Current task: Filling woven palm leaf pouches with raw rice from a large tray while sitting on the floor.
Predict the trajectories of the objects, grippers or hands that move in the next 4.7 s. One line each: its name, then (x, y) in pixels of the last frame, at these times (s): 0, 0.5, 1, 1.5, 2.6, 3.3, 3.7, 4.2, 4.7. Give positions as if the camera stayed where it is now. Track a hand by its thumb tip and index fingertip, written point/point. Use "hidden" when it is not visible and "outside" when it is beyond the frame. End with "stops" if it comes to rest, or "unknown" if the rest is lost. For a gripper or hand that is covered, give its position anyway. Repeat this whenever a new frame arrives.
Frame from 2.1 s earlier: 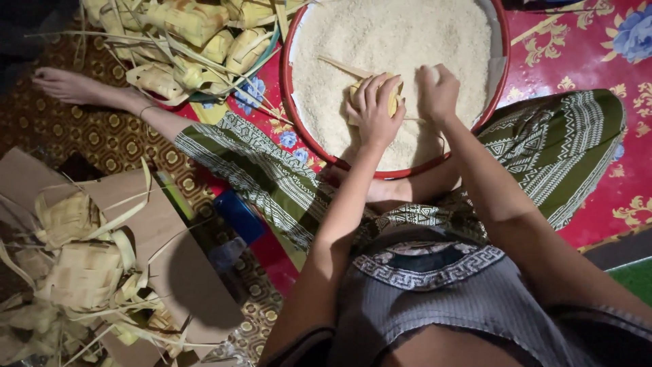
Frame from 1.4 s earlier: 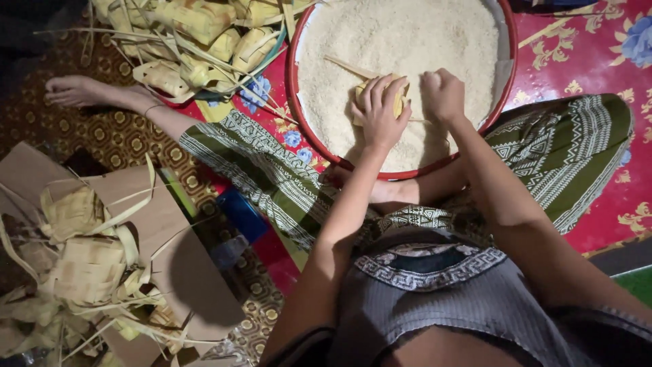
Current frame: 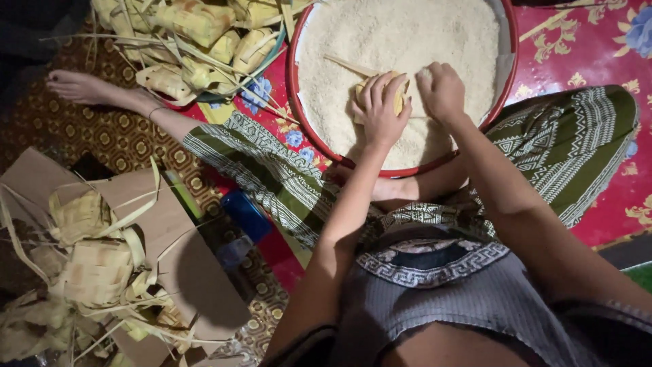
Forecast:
right hand: (421, 76)/(428, 78) (411, 71)/(414, 52) (435, 38)/(426, 53) (420, 76)/(426, 69) (445, 55)/(439, 58) (447, 60)/(478, 39) (428, 33)/(422, 45) (408, 54)/(407, 49) (460, 135)/(446, 65)

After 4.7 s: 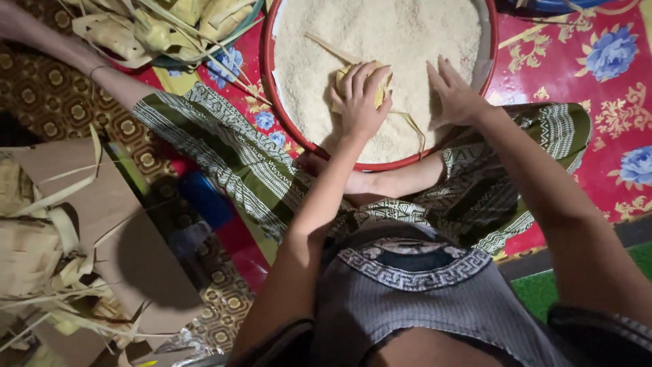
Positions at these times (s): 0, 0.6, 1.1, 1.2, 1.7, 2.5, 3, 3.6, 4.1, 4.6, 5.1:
right hand: (431, 134)/(425, 62) (429, 109)/(420, 53) (425, 59)/(429, 27) (412, 59)/(427, 26) (432, 47)/(411, 50) (422, 48)/(418, 51) (391, 65)/(404, 49) (418, 33)/(402, 47) (421, 56)/(417, 67) (398, 76)/(409, 59) (411, 38)/(404, 44)

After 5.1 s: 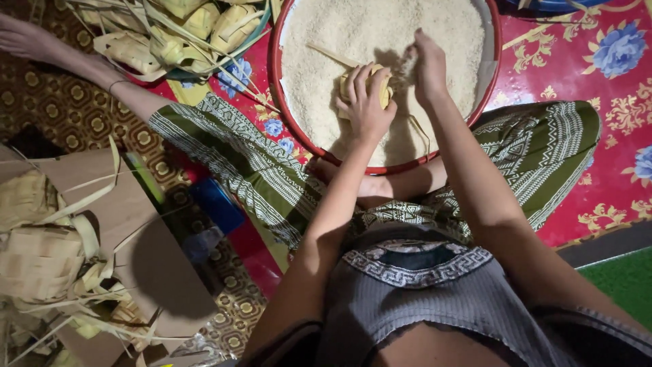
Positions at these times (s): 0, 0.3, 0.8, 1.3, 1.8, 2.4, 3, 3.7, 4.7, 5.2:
left hand: (391, 101)/(388, 71) (392, 98)/(389, 70) (391, 103)/(388, 70) (393, 99)/(390, 72) (394, 98)/(390, 72) (389, 103)/(387, 71) (389, 101)/(388, 70) (393, 100)/(390, 70) (391, 98)/(391, 69) (392, 85)/(383, 57)
right hand: (419, 37)/(412, 43) (407, 70)/(416, 66) (426, 29)/(409, 44) (427, 52)/(419, 59) (403, 70)/(410, 60) (422, 27)/(410, 42) (423, 28)/(407, 46) (410, 43)/(404, 55) (428, 58)/(426, 60) (435, 78)/(439, 74)

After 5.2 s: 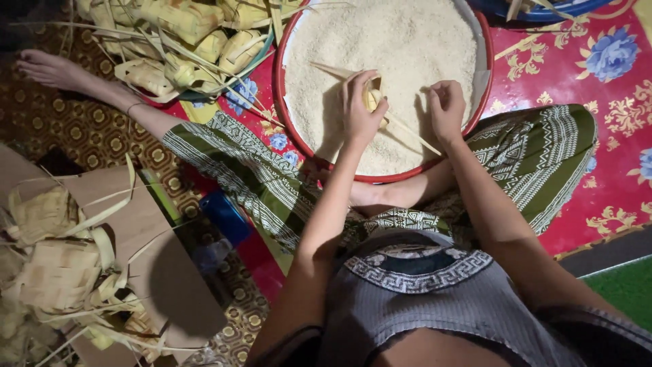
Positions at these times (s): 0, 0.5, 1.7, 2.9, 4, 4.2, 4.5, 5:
left hand: (387, 99)/(376, 72) (383, 100)/(366, 72) (397, 112)/(386, 77) (388, 105)/(384, 80) (388, 111)/(381, 83) (388, 108)/(382, 81) (383, 115)/(380, 79) (390, 109)/(383, 80)
right hand: (429, 90)/(433, 86) (432, 93)/(434, 86) (402, 80)/(416, 53) (428, 49)/(413, 62) (394, 74)/(400, 60) (407, 75)/(407, 78) (418, 39)/(407, 54) (421, 74)/(416, 78)

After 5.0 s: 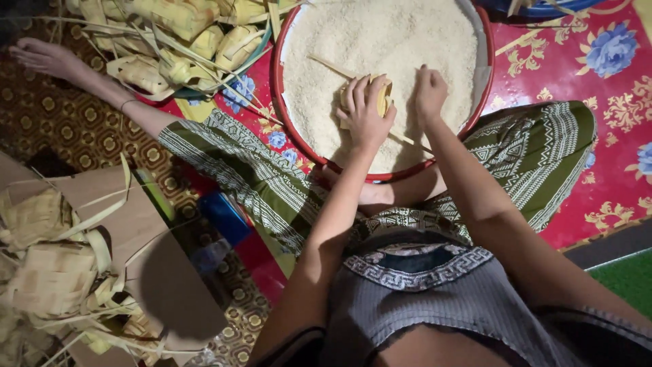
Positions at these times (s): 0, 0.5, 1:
right hand: (425, 72)/(419, 76) (407, 50)/(410, 39) (412, 39)/(401, 49)

